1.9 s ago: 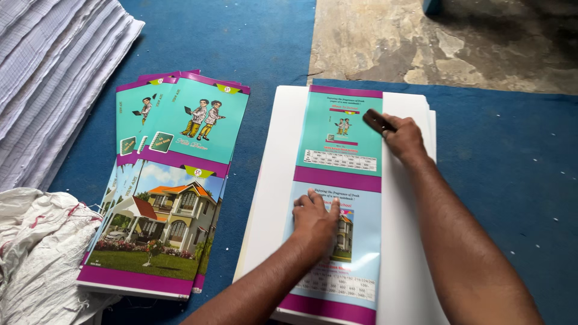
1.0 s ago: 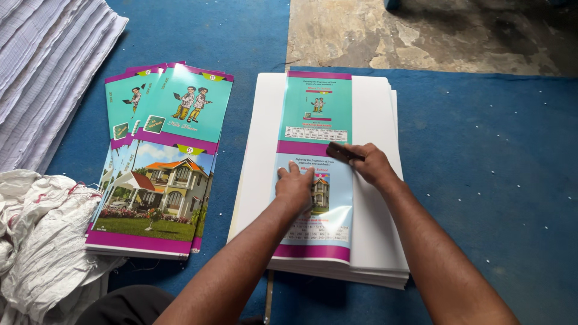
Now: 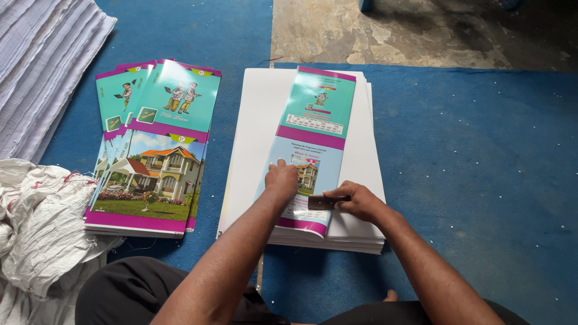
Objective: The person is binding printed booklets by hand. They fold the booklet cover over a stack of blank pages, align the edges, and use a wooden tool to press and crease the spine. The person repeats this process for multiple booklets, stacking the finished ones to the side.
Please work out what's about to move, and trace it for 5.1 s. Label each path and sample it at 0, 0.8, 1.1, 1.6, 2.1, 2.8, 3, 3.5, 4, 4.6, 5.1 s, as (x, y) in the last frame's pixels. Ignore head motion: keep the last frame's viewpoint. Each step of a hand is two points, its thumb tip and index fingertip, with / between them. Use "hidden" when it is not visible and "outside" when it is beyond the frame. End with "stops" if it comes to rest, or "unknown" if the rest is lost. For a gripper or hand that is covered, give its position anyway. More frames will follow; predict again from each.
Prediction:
brown wooden creasing tool: (329, 202) (335, 188) (331, 199) (333, 224) (346, 212) (401, 198) (407, 204) (422, 219) stops
teal and magenta booklet cover: (309, 146) (297, 141) (298, 141) (297, 142) (296, 142) (296, 141) (296, 142) (296, 141) (294, 142) (287, 142) (278, 136)
left hand: (291, 182)/(291, 172) (286, 182)/(283, 163) (287, 179)/(283, 164) (286, 179)/(283, 163) (284, 180)/(281, 163) (284, 184)/(281, 162) (284, 183)/(281, 162) (295, 189)/(296, 175) (326, 202)/(309, 168) (309, 187)/(300, 196) (283, 170)/(276, 180)
right hand: (337, 208)/(325, 196) (341, 194)/(336, 179) (340, 205)/(330, 193) (343, 226)/(327, 216) (348, 217)/(339, 203) (406, 201)/(414, 188) (384, 189)/(394, 179) (358, 195)/(374, 189) (358, 196)/(377, 187) stops

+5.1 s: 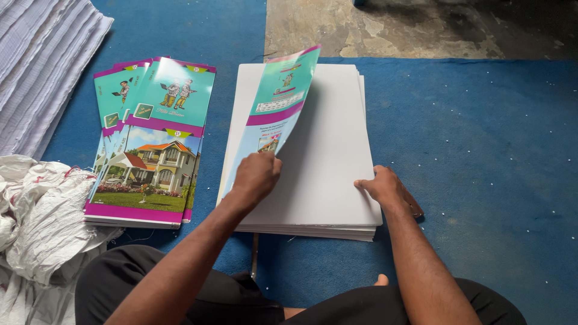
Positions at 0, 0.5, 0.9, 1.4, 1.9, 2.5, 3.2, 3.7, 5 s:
teal and magenta booklet cover: (269, 126) (249, 113) (231, 104) (178, 117) (162, 132) stops
left hand: (275, 159)/(270, 169) (231, 137)/(229, 150) (188, 127)/(187, 128) (135, 152)/(133, 144) (106, 174)/(101, 164) (143, 159)/(138, 147) (224, 176)/(216, 171) (227, 180)/(219, 175) (235, 193)/(233, 193)
right hand: (355, 184)/(372, 173) (356, 184)/(369, 177) (357, 185)/(372, 178) (360, 183)/(371, 179) (359, 183)/(369, 179) (358, 184)/(377, 176) (369, 171)/(373, 168) (369, 172)/(373, 162) (366, 186)/(385, 189)

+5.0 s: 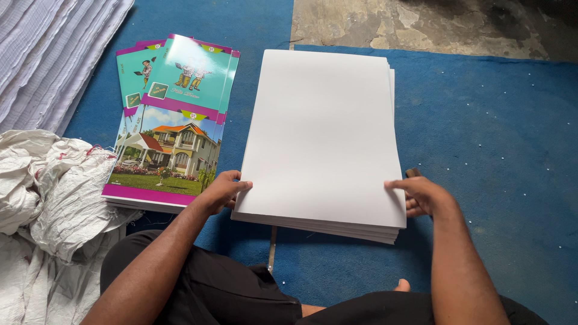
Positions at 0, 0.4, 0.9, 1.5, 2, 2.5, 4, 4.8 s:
teal and magenta booklet cover: (322, 134) (324, 134) (324, 134) (323, 133) (330, 132) (342, 128) (333, 108) (327, 111)
left hand: (251, 183)/(248, 182) (253, 180)/(249, 178) (259, 185)/(254, 180) (256, 182)/(254, 182) (259, 170)/(253, 161) (270, 166)/(263, 153) (302, 141)/(298, 148) (294, 150)/(288, 151)
right hand: (387, 184)/(405, 189) (387, 194)/(397, 197) (387, 184)/(391, 192) (393, 180)/(393, 187) (395, 191)/(405, 190) (421, 160)/(419, 163) (302, 162)/(311, 162) (325, 131)/(340, 110)

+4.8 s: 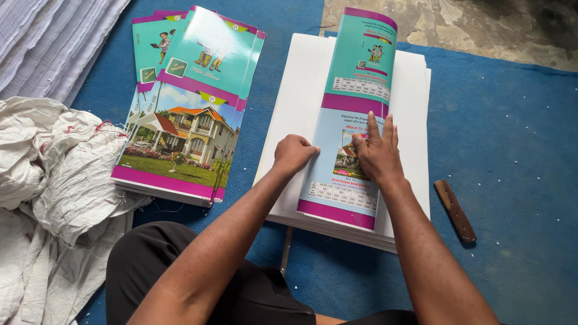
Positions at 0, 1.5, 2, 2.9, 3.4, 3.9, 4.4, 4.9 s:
brown wooden creasing tool: (455, 211) (455, 211) (455, 211) (455, 211) (455, 211) (455, 211) (459, 205) (462, 199)
teal and magenta booklet cover: (355, 113) (351, 119) (351, 120) (348, 120) stops
left hand: (317, 152)/(309, 152) (297, 152)/(298, 146) (301, 151)/(309, 140) (329, 171)/(338, 132) (329, 159)/(337, 134) (324, 163)/(335, 136) (327, 163)/(338, 129) (325, 167)/(336, 132)
right hand: (353, 136)/(370, 114) (343, 140)/(361, 117) (342, 142)/(359, 120) (343, 140)/(356, 118) (342, 141)/(366, 116) (341, 139)/(364, 115) (398, 143)/(400, 136) (442, 194)/(453, 186)

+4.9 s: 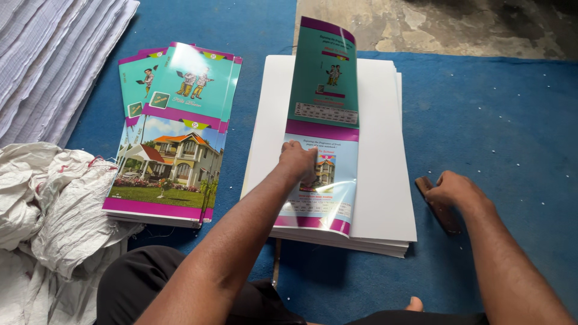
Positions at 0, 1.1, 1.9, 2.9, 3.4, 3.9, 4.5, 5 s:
brown wooden creasing tool: (437, 205) (356, 168) (358, 146) (356, 104) (356, 87) (358, 72) (357, 67) (351, 84)
left hand: (307, 183)/(316, 147) (307, 183)/(315, 147) (308, 183)/(315, 149) (309, 167)/(314, 144) (306, 170)/(311, 141) stops
right hand: (427, 198)/(439, 188) (366, 174)/(356, 161) (365, 154)/(358, 139) (360, 113)/(360, 100) (358, 97)/(361, 85) (360, 82)/(365, 71) (358, 78)/(365, 66) (352, 95)/(353, 82)

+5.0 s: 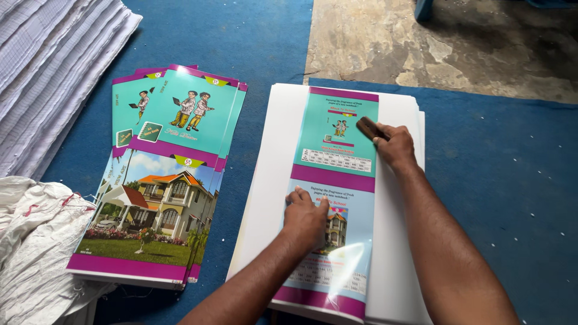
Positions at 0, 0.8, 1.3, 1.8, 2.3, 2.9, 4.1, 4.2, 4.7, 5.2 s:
brown wooden creasing tool: (375, 132) (372, 178) (367, 208) (366, 240) (365, 281) (370, 316) (468, 266) (470, 271) (483, 295) (483, 295)
teal and magenta booklet cover: (332, 189) (333, 188) (331, 189) (333, 191) (333, 193) (332, 196) (334, 195) (334, 196) (327, 193) (319, 189)
left hand: (316, 234)/(322, 195) (316, 238)/(327, 197) (316, 239)/(326, 197) (316, 240)/(326, 197) (315, 241)/(325, 198) (315, 241)/(324, 199) (361, 257)/(344, 224) (377, 268)/(347, 221) (358, 263)/(338, 217) (330, 240)/(328, 219)
right hand: (374, 141)/(375, 125) (372, 185)/(373, 167) (369, 215)/(367, 197) (370, 248)/(362, 230) (374, 285)/(361, 271) (380, 311)/(367, 302) (458, 261)/(468, 251) (439, 254)/(451, 238) (398, 260)/(428, 249) (402, 261)/(432, 250)

